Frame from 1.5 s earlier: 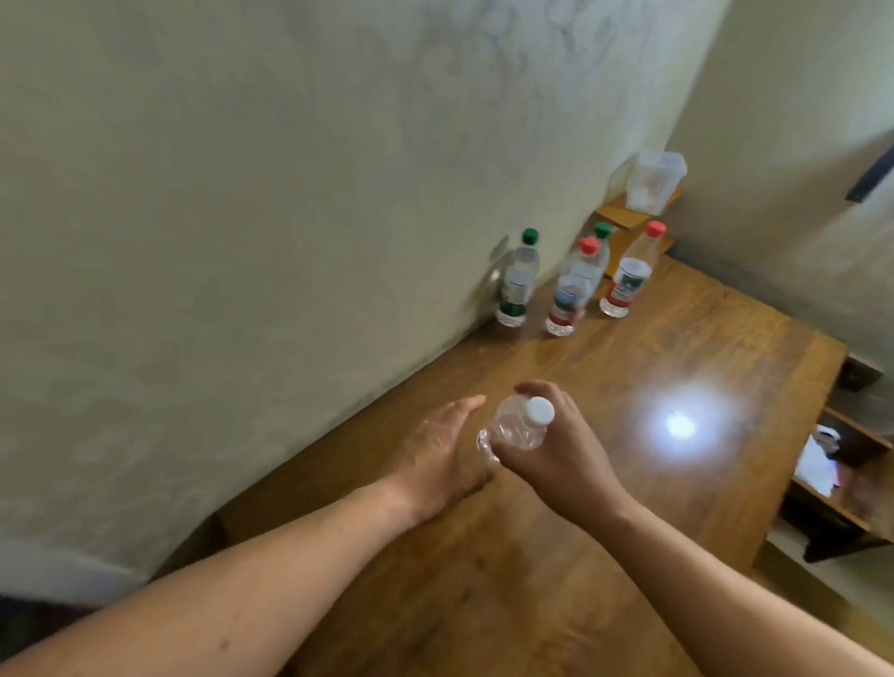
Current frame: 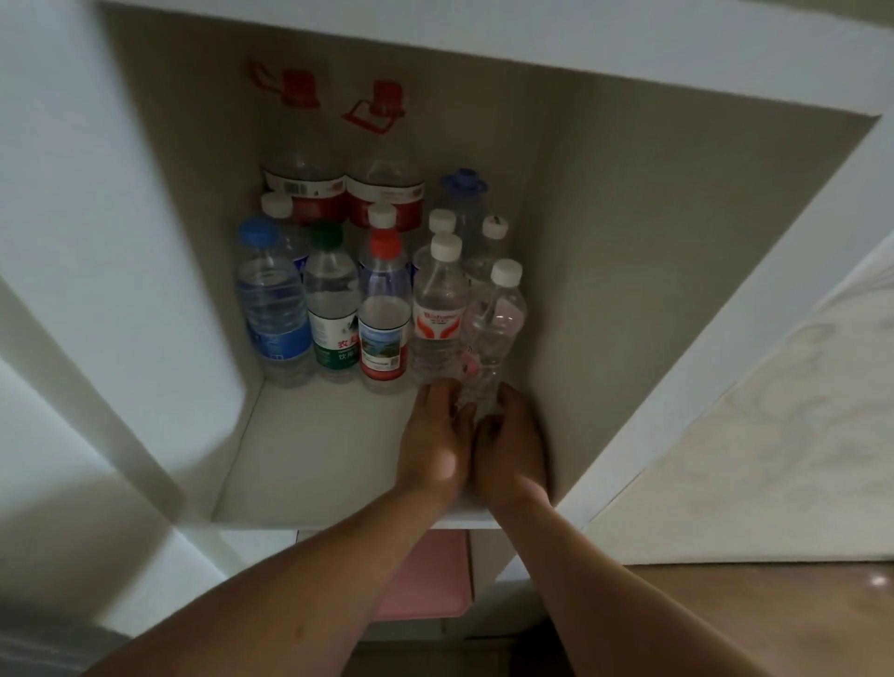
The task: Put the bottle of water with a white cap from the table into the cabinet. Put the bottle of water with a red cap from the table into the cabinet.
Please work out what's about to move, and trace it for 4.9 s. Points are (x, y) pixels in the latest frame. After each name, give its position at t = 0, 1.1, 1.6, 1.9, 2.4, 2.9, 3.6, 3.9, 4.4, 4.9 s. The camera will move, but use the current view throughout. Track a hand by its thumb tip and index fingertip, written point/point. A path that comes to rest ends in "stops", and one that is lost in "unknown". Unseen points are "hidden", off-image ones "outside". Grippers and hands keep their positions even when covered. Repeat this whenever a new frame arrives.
red-capped water bottle: outside outside outside outside outside outside outside outside (343, 412) (262, 349)
left hand: (468, 409)/(465, 388) (459, 446)/(462, 421) (720, 641)/(696, 652) outside outside outside outside outside/(815, 648) (378, 465)/(311, 390) (270, 429)/(272, 398)
right hand: (492, 420)/(500, 388) (489, 472)/(501, 422) outside outside outside outside outside outside (326, 499)/(345, 445) (288, 409)/(306, 379)

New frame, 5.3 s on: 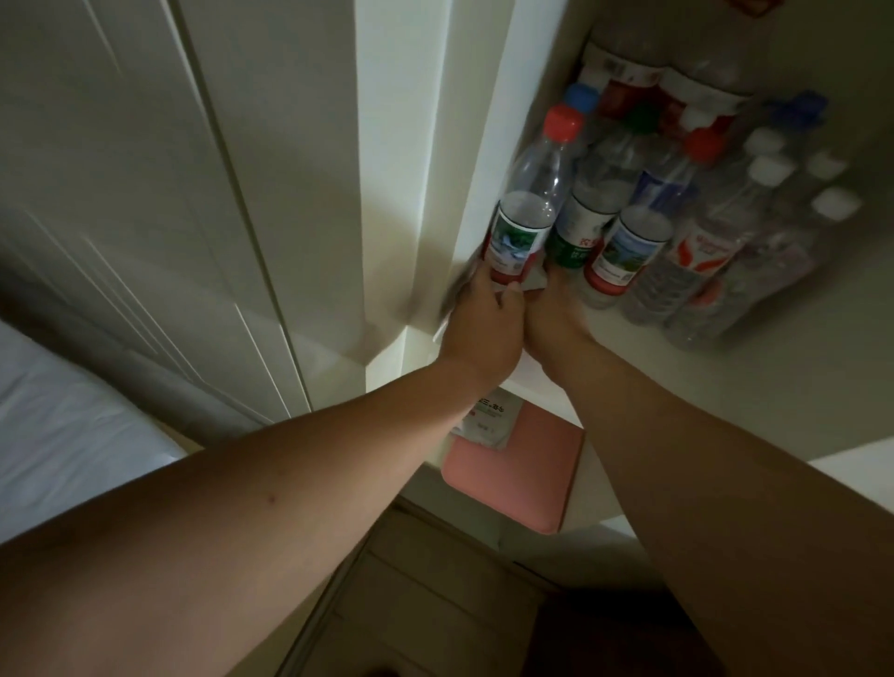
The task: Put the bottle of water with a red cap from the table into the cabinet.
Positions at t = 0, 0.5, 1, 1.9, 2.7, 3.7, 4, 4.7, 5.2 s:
red-capped water bottle: outside outside outside outside outside (734, 404) (620, 287) (583, 225) (583, 223)
left hand: (511, 285)/(507, 248) (765, 610)/(752, 619) outside outside outside (720, 457)/(717, 366) (623, 347)/(608, 291) (558, 305)/(548, 288) (552, 325)/(565, 295)
right hand: (500, 261)/(522, 261) (763, 665)/(754, 658) outside outside outside (709, 451)/(739, 399) (618, 322)/(622, 313) (568, 261)/(588, 262) (549, 307)/(572, 291)

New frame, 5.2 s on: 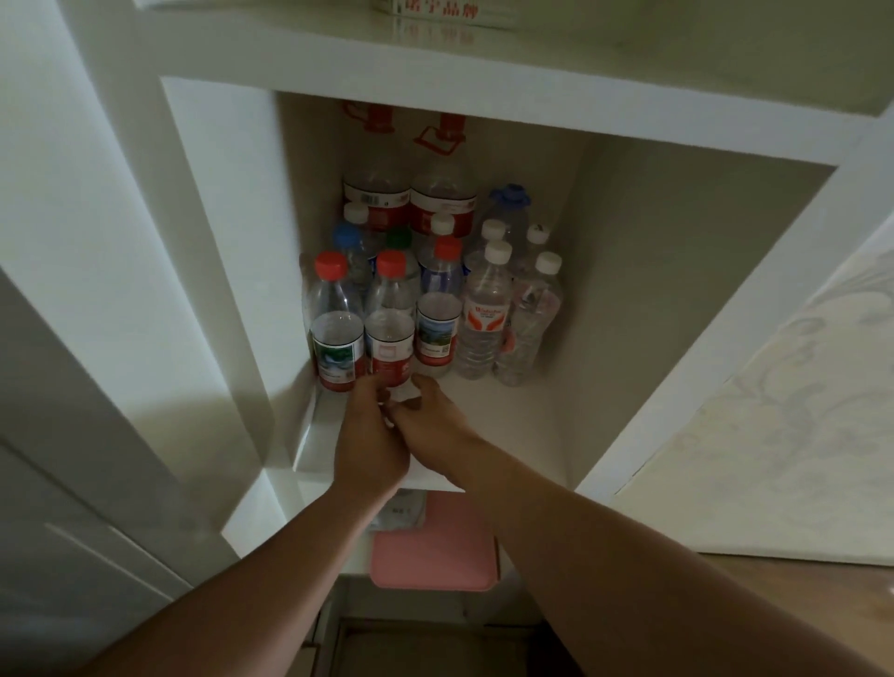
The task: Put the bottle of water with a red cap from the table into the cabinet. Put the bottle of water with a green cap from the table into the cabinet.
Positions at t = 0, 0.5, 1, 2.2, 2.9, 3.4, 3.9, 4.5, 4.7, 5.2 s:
green-capped water bottle: outside outside outside outside outside (689, 573) (504, 386) (442, 332) (443, 336) (437, 338)
left hand: (396, 416)/(397, 386) (615, 567)/(616, 575) outside outside outside (731, 632)/(674, 559) (517, 425)/(484, 390) (433, 377)/(415, 384) (431, 380)/(416, 396) (432, 400)/(424, 414)
right hand: (385, 404)/(405, 377) (627, 564)/(630, 596) outside outside outside (646, 619)/(660, 571) (477, 453)/(504, 417) (425, 388)/(444, 359) (426, 409)/(444, 378) (451, 454)/(477, 407)

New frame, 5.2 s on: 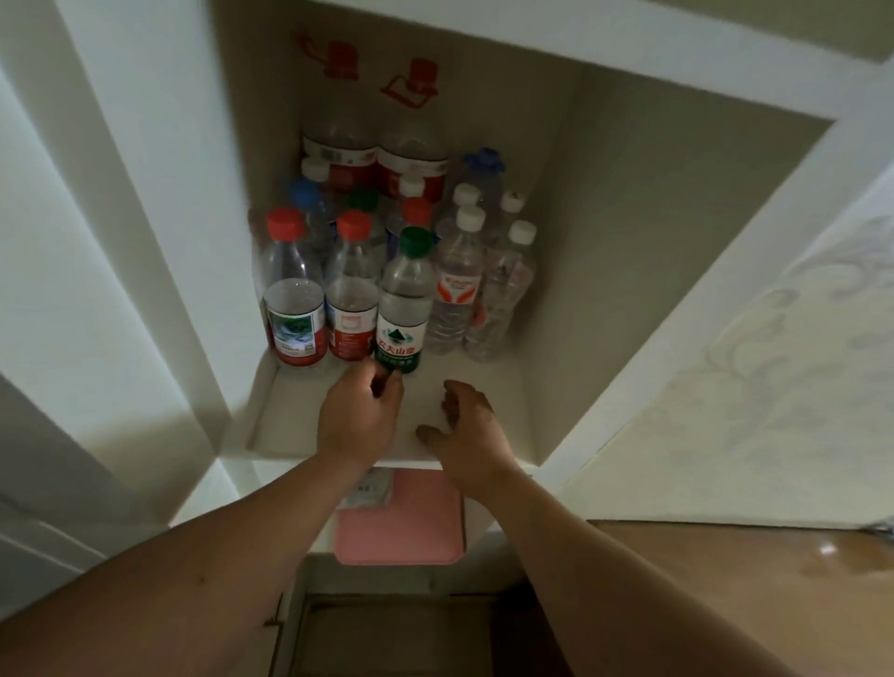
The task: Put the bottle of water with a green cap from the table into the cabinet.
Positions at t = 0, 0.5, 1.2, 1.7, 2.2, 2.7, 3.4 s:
green-capped water bottle: outside outside outside outside outside (770, 556) (494, 351)
left hand: (398, 375)/(389, 390) (719, 551)/(679, 570) outside outside outside (798, 619)/(768, 537) (510, 394)/(473, 355)
right hand: (417, 430)/(445, 383) (672, 561)/(679, 566) outside outside outside (739, 595)/(787, 544) (491, 423)/(491, 396)

